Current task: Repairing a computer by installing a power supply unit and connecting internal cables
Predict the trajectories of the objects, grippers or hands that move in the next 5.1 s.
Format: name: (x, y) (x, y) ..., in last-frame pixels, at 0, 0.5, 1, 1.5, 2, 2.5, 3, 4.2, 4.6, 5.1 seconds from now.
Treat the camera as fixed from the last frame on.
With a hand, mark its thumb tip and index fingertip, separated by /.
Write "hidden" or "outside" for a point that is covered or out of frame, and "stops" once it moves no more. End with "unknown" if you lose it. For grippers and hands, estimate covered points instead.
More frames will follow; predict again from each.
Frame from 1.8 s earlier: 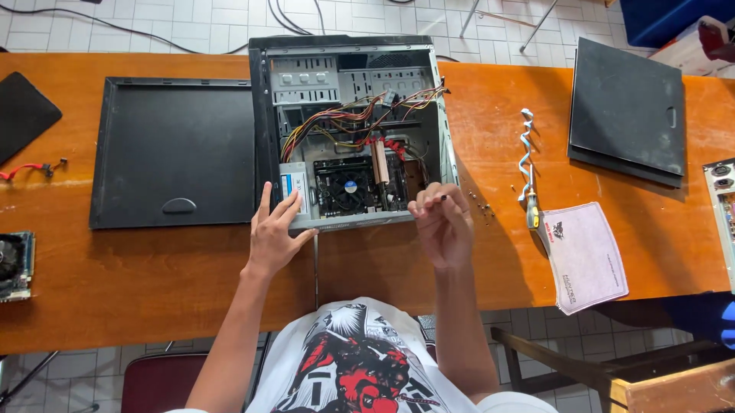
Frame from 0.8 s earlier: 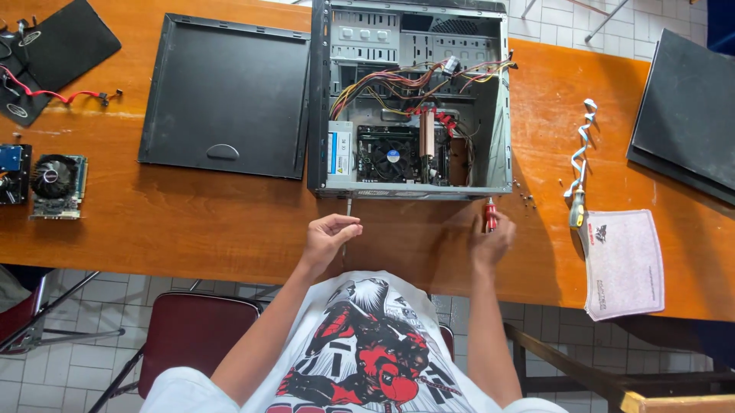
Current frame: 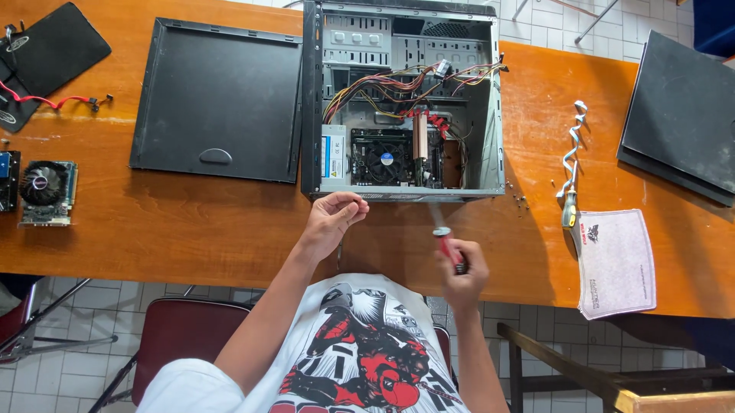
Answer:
red-handled screwdriver: (444, 237) (393, 238) (390, 238) (391, 238) (381, 238) (375, 235) (365, 226) (392, 202) (371, 237) (360, 240)
small screw: (363, 205) (358, 211) (358, 216) (356, 217) (354, 211) (358, 194) (352, 184) (390, 147) (361, 200) (348, 199)
left hand: (357, 205)/(360, 198) (353, 209)/(355, 201) (355, 213)/(357, 208) (351, 211)/(355, 210) (353, 203)/(355, 203) (355, 192)/(362, 193) (348, 178)/(354, 179) (348, 137)/(345, 118) (350, 158)/(337, 124) (353, 158)/(339, 126)
right hand: (436, 252)/(448, 244) (395, 252)/(405, 239) (393, 252)/(403, 239) (396, 251)/(403, 236) (382, 252)/(391, 240) (373, 250)/(377, 241) (363, 239)/(362, 225) (389, 216)/(387, 202) (369, 250)/(370, 239) (357, 251)/(358, 244)

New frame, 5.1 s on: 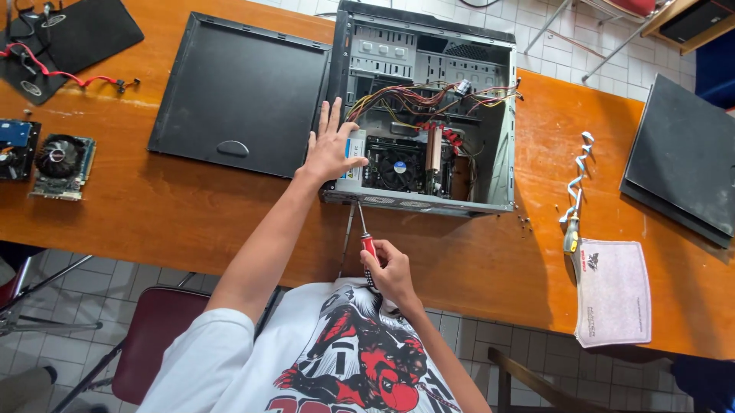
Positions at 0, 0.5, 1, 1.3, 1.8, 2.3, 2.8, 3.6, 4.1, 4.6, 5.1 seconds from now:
left hand: (367, 164)/(357, 132) (369, 163)/(358, 131) (368, 163)/(357, 132) (367, 163)/(356, 132) (368, 163)/(356, 132) (368, 163)/(355, 132) (368, 162)/(356, 135) (369, 163)/(356, 131) (369, 164)/(356, 133) (360, 146)/(357, 132) (358, 152)/(357, 132)
right hand: (362, 254)/(363, 247) (361, 250)/(360, 245) (363, 250)/(363, 244) (364, 250)/(364, 244) (360, 246)/(352, 242) (354, 243)/(359, 244) (351, 243)/(359, 244) (358, 232)/(348, 240) (360, 233)/(351, 243) (361, 234)/(358, 243) (359, 235)/(360, 245)

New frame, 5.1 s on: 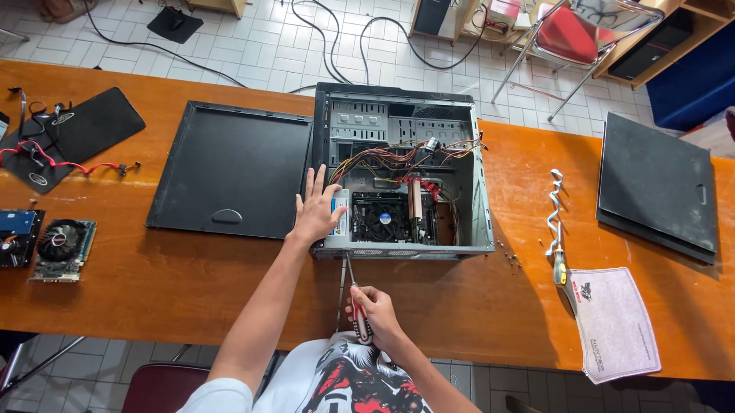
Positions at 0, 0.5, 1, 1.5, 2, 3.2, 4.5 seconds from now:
left hand: (345, 209)/(342, 190) (344, 209)/(342, 190) (345, 208)/(341, 189) (316, 237)/(312, 253) (358, 255)/(363, 263) (347, 253)/(346, 250) (352, 256)/(350, 251)
right hand: (352, 288)/(354, 298) (348, 290)/(355, 293) (354, 287)/(355, 283) (364, 285)/(362, 283) (361, 286)/(356, 285) stops

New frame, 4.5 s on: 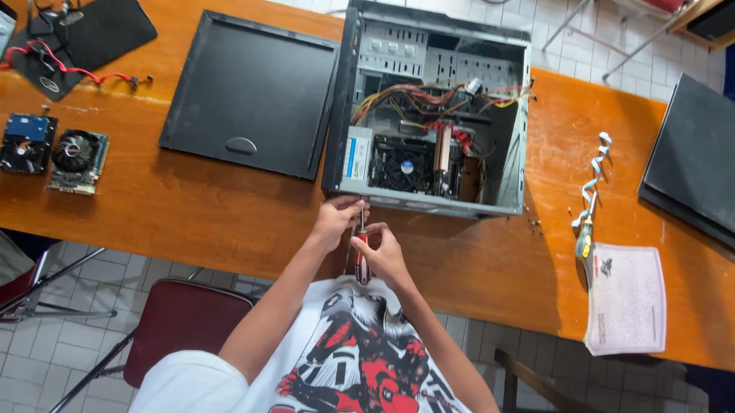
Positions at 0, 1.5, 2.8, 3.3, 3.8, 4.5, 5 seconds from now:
red-handled screwdriver: (362, 243) (385, 255) (409, 252) (444, 264) (467, 252) (472, 260) (472, 260)
left hand: (366, 202)/(364, 197) (362, 198)/(362, 199) (357, 178)/(353, 196) (366, 151)/(363, 126) (370, 150)/(361, 128) (376, 150)/(363, 129) (378, 159)/(372, 148)
right hand: (354, 239)/(366, 230) (384, 256)/(380, 247) (406, 257)/(412, 247) (441, 268)/(446, 263) (462, 257)/(466, 245) (501, 225)/(509, 217) (488, 228)/(490, 227)

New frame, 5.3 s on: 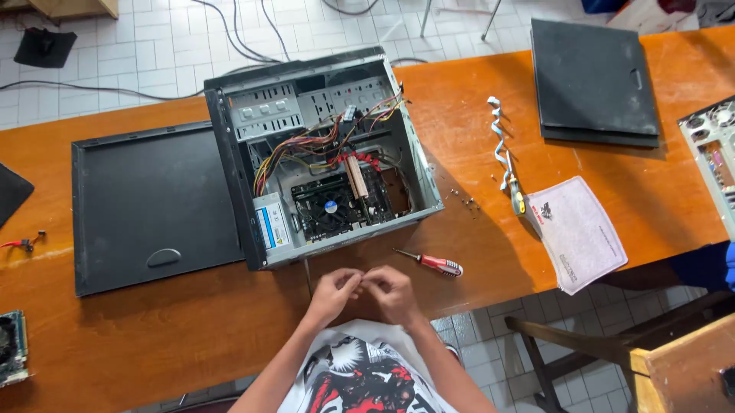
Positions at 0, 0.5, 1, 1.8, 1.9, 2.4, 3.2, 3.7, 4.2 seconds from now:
red-handled screwdriver: (432, 262) (432, 262) (432, 262) (432, 262) (432, 262) (432, 262) (370, 284) (328, 299) (324, 297)
small screw: (362, 279) hidden hidden hidden hidden hidden hidden (300, 283) (294, 281)
left hand: (360, 275)/(364, 274) (354, 298)/(353, 298) (335, 276)/(337, 276) (322, 272)/(324, 267) (321, 273)/(324, 267) (313, 276)/(316, 273) (300, 282)/(301, 278) (295, 281)/(296, 275) (292, 280)/(292, 274)
right hand: (362, 283)/(361, 280) (360, 297)/(363, 278) (421, 256)/(448, 215) (450, 248)/(499, 211) (453, 245)/(501, 212) (475, 219)/(486, 213) (360, 293)/(362, 272) (327, 308)/(328, 293) (323, 305)/(326, 291)

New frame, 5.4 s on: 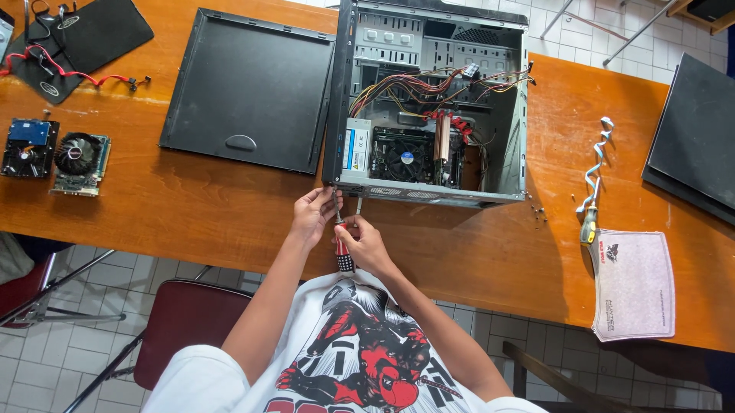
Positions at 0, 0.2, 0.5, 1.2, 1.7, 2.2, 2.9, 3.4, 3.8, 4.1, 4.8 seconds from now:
left hand: (332, 187)/(333, 187) (332, 186)/(333, 187) (332, 185)/(331, 187) (336, 192)/(332, 191) (335, 193)/(336, 192) (336, 191)/(336, 191) (338, 194)/(333, 190) (332, 190)/(332, 186) (326, 191)/(330, 190) (327, 236)/(337, 247) (333, 237)/(341, 240)
right hand: (335, 228)/(336, 226) (332, 229)/(333, 225) (332, 229)/(329, 225) (324, 235)/(330, 229) (326, 231)/(326, 226) (321, 233)/(323, 229) (323, 221)/(328, 220) (326, 217)/(332, 216) (327, 214)/(329, 216) (329, 211)/(328, 212) (328, 198)/(329, 198)

